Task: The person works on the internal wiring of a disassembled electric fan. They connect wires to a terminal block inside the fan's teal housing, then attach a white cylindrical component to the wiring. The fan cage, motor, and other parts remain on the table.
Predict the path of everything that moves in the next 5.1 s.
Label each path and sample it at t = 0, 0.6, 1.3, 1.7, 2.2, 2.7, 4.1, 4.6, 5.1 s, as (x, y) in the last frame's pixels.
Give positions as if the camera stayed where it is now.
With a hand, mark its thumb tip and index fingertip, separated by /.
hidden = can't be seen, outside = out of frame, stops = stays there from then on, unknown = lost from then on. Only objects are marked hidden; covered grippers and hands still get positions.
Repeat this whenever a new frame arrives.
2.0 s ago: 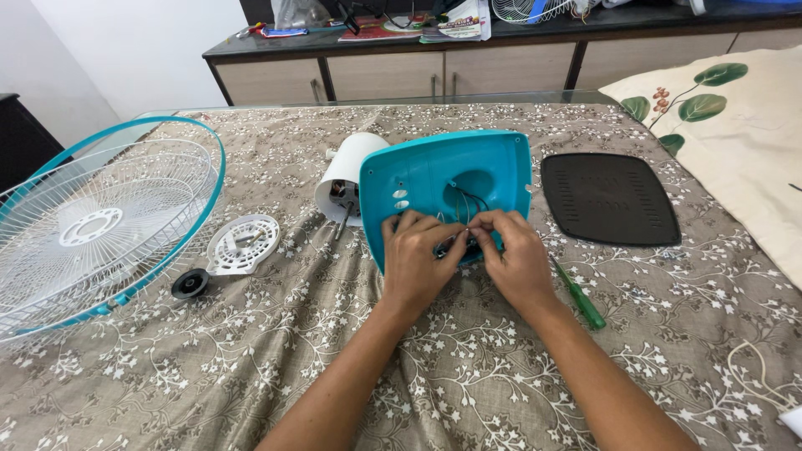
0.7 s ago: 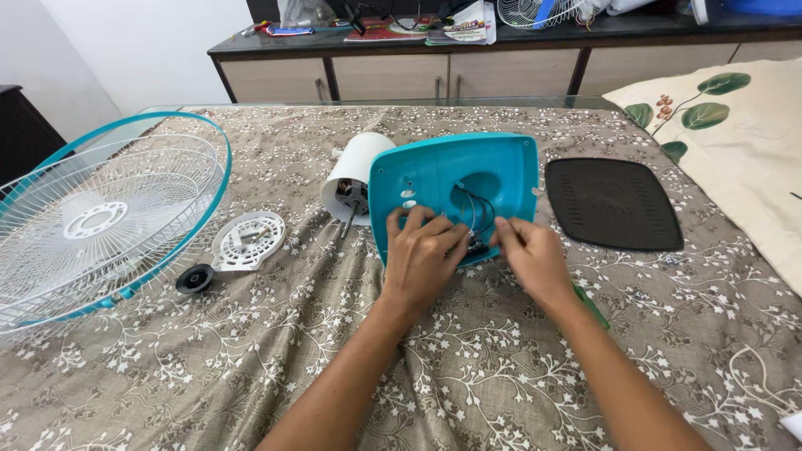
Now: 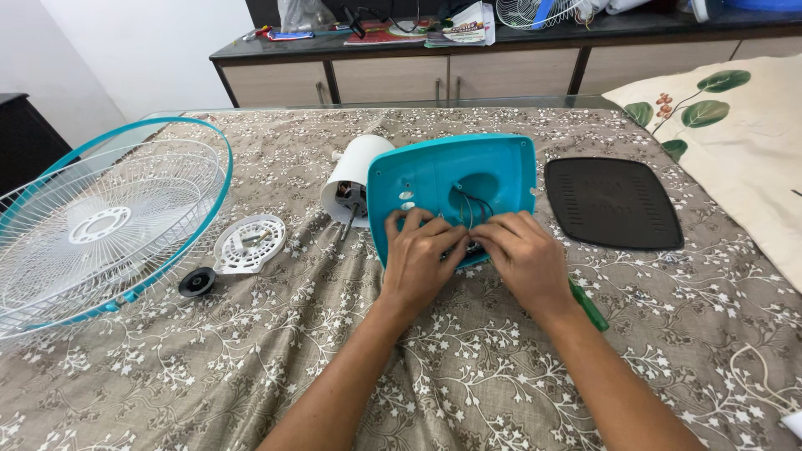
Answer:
right hand: (478, 240)/(477, 231) (481, 236)/(481, 239) (480, 240)/(477, 229) (479, 236)/(479, 236) (495, 249)/(490, 227) (481, 244)/(483, 239) (485, 246)/(482, 247) (488, 247)/(490, 230) (478, 244)/(482, 238)

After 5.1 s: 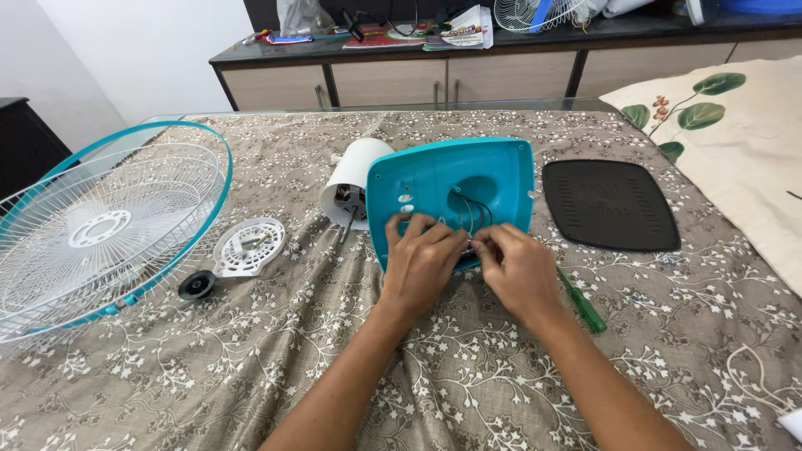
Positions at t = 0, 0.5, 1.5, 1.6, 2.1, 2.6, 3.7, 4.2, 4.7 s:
right hand: (478, 247)/(481, 242) (482, 251)/(475, 256) (479, 242)/(475, 258) (482, 244)/(477, 255) (476, 251)/(478, 236) (477, 245)/(480, 241) (474, 242)/(481, 240) (469, 241)/(471, 236) (470, 244)/(467, 231)

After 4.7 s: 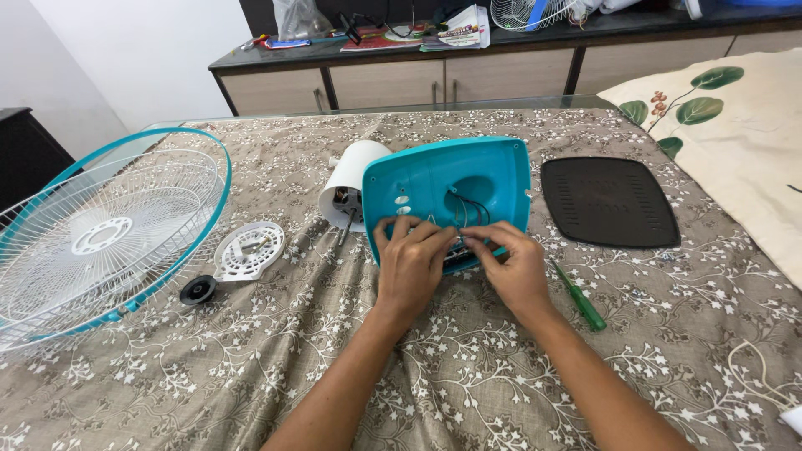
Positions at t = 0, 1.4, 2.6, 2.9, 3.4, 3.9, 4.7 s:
left hand: (454, 243)/(454, 234) (454, 246)/(457, 237) (456, 248)/(458, 239) (454, 244)/(455, 236) (457, 246)/(457, 238) (456, 249)/(460, 241) (440, 280)/(414, 265)
right hand: (467, 242)/(463, 230) (469, 247)/(465, 239) (469, 246)/(468, 239) (470, 243)/(465, 233) (470, 246)/(470, 241) (472, 247)/(473, 241) (497, 245)/(486, 225)

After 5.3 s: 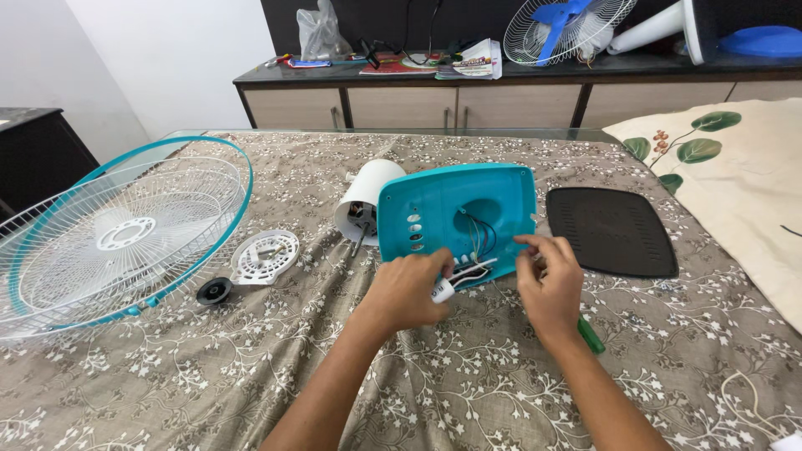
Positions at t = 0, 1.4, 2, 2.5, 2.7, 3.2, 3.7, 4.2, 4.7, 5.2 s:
white cylindrical capacitor: (441, 291) (442, 259) (449, 262) (448, 262) (448, 262) (452, 263) (434, 246) (430, 248) (435, 250) (440, 238)
left hand: (444, 307)/(442, 274) (450, 268)/(443, 245) (458, 266)/(443, 246) (458, 266)/(442, 245) (458, 265)/(443, 245) (460, 267)/(445, 247) (442, 252)/(428, 230) (445, 252)/(424, 232) (450, 255)/(427, 236) (452, 244)/(431, 218)
right hand: (525, 253)/(517, 239) (514, 251)/(516, 251) (507, 262)/(513, 265) (558, 296)/(563, 282) (647, 304)/(644, 292) (673, 330)/(665, 316) (613, 303)/(616, 294) (515, 324)/(508, 308) (493, 282)/(488, 271) (491, 252)/(494, 243)

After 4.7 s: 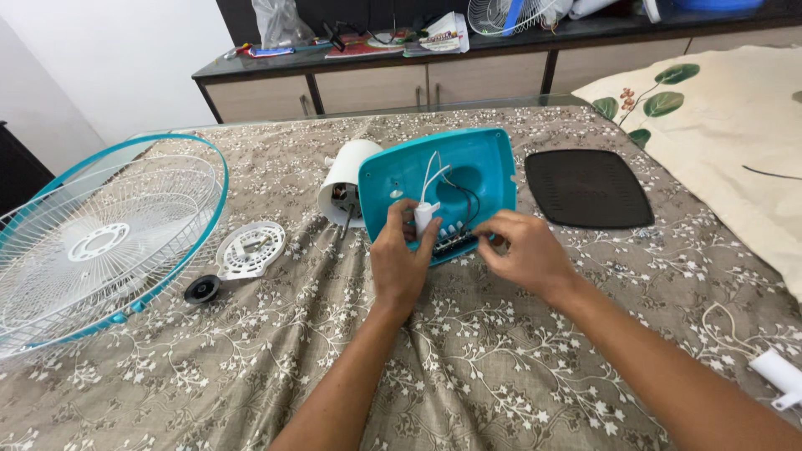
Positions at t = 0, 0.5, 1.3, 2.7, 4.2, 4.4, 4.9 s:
white cylindrical capacitor: (424, 218) (427, 205) (432, 193) (432, 185) (435, 166) stops
left hand: (439, 221)/(414, 205) (440, 209)/(417, 186) (440, 192)/(426, 172) (439, 191)/(428, 168) (424, 181)/(435, 147) (425, 180)/(436, 147) (428, 182)/(439, 157)
right hand: (483, 243)/(477, 233) (479, 214)/(481, 205) (464, 201)/(464, 189) (450, 192)/(448, 183) (449, 188)/(445, 180) stops

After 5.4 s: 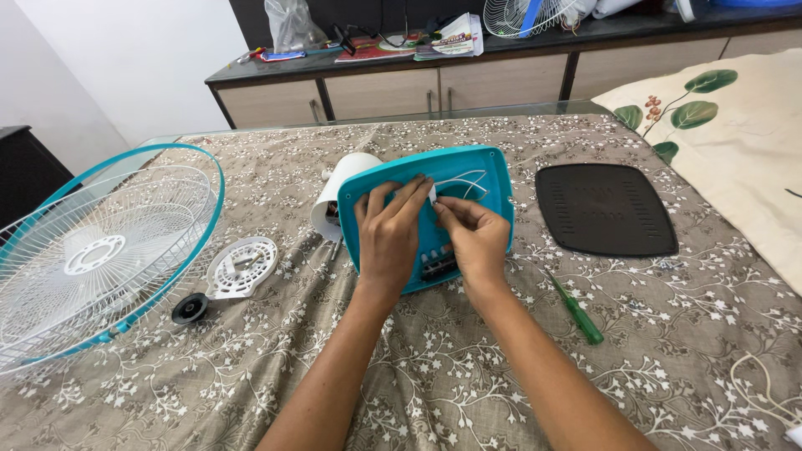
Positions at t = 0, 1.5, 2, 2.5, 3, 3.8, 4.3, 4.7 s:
green screwdriver: (578, 313) (578, 313) (578, 313) (582, 311) (513, 265) (457, 216) (457, 216) (442, 208)
right hand: (438, 207)/(437, 201) (439, 205)/(434, 207) (462, 201)/(463, 205) (578, 295)/(599, 285) (511, 276)/(526, 268) (454, 224)/(465, 211) (451, 218)/(461, 207) (446, 209)/(460, 221)

